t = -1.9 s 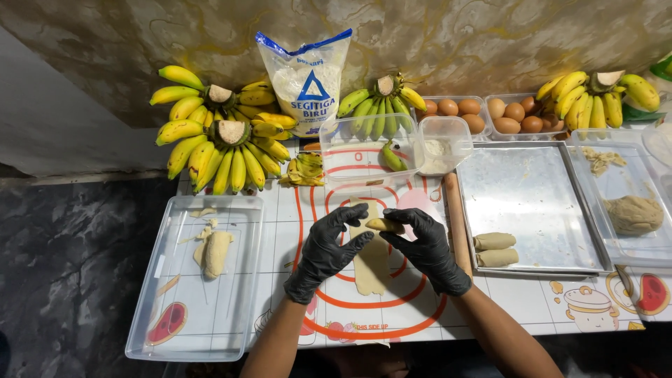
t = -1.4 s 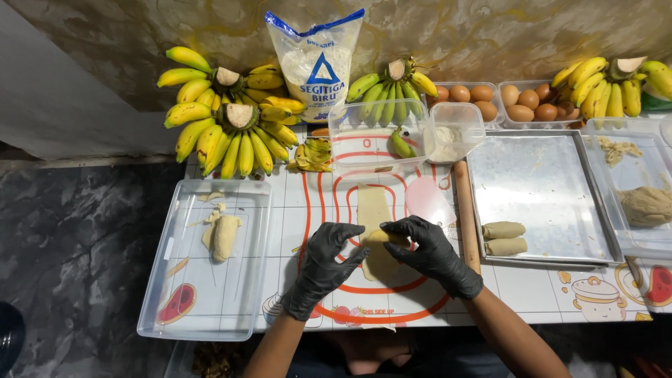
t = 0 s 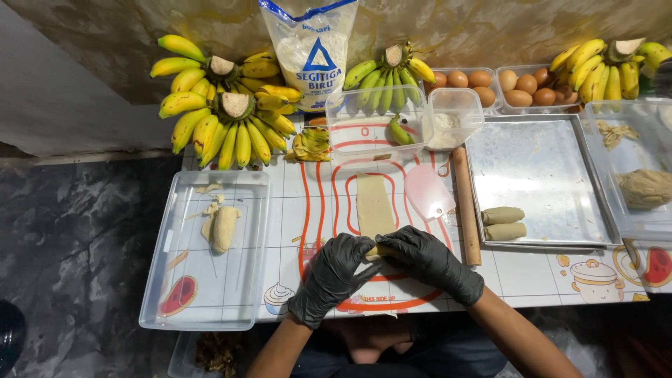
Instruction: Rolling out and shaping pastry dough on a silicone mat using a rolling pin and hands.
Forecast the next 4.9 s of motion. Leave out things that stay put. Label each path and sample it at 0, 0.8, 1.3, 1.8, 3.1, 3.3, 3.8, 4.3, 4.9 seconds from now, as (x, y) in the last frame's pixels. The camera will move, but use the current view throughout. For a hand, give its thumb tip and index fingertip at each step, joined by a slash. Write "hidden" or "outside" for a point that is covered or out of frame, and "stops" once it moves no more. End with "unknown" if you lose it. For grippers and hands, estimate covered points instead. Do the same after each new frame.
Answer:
thin pastry dough strip: (375, 212) (375, 212) (375, 211) (373, 211) (372, 208) (372, 208) (366, 200) (380, 198) (378, 203)
left hand: (380, 266)/(373, 244) (376, 260)/(378, 245) (379, 266)/(380, 244) (378, 261)/(378, 244) (373, 255)/(371, 241) (372, 249)/(372, 234) (367, 227)/(360, 195) (381, 189)/(372, 190) (370, 194)/(367, 203)
right hand: (384, 258)/(380, 240) (388, 256)/(387, 238) (385, 265)/(385, 248) (386, 260)/(384, 242) (384, 254)/(387, 239) (383, 255)/(386, 237) (382, 220)/(385, 204) (381, 187)/(381, 171) (392, 199)/(388, 186)

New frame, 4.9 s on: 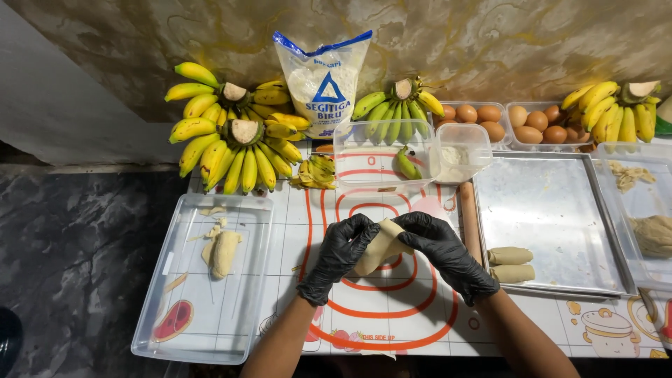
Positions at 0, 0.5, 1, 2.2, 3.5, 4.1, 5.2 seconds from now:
thin pastry dough strip: (382, 246) (390, 248) (392, 247) (392, 250) (389, 246) (393, 243) (395, 238)
left hand: (375, 227)/(371, 236) (389, 243)/(393, 227) (388, 244)/(388, 226) (384, 237)/(384, 230) (389, 240)/(386, 226) (381, 233)/(381, 232) (393, 241)/(391, 233)
right hand: (397, 235)/(394, 221) (399, 241)/(396, 224) (400, 246)/(396, 226) (404, 245)/(404, 230) (398, 246)/(394, 228) (413, 231)/(409, 231) (402, 228)/(401, 218)

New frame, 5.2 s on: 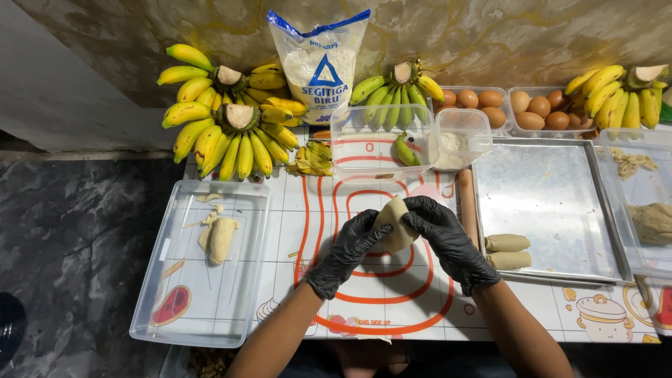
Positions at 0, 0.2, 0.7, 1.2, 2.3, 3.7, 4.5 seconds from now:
left hand: (392, 227)/(390, 220) (383, 223)/(382, 222) (385, 217)/(385, 216) (382, 218)/(377, 226) (383, 220)/(380, 227) (387, 220)/(382, 230) (389, 222)/(382, 233)
right hand: (401, 215)/(401, 204) (403, 214)/(403, 206) (402, 214)/(406, 196) (392, 227)/(394, 205) (401, 222)/(394, 207) (395, 229)/(393, 205) (395, 227)/(389, 203)

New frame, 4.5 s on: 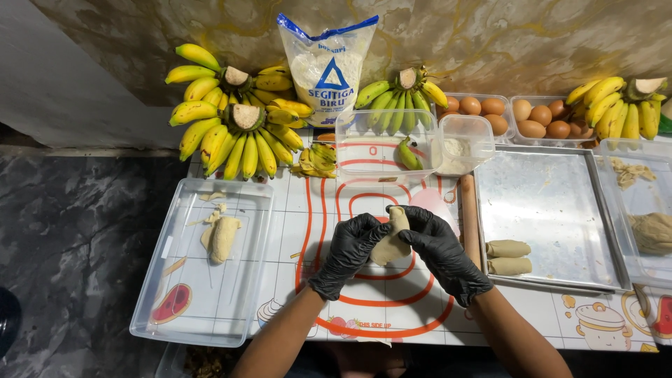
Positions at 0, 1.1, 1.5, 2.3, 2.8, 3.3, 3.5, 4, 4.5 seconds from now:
thin pastry dough strip: (394, 236) (396, 221) (397, 224) (397, 223) (391, 220) (391, 223) (383, 220) (391, 213) (398, 223)
left hand: (391, 225)/(384, 237) (388, 224)/(386, 222) (388, 223)/(387, 218) (387, 227)/(384, 222) (393, 225)/(386, 204) (391, 230)/(385, 207) (382, 223)/(378, 210) (384, 222)/(376, 212) (399, 231)/(397, 216)
right hand: (397, 231)/(392, 206) (398, 221)/(399, 200) (397, 222)/(398, 206) (393, 225)/(392, 201) (385, 240)/(392, 203) (387, 235)/(392, 210) (391, 231)/(392, 213) (412, 224)/(423, 192) (402, 233)/(398, 199)

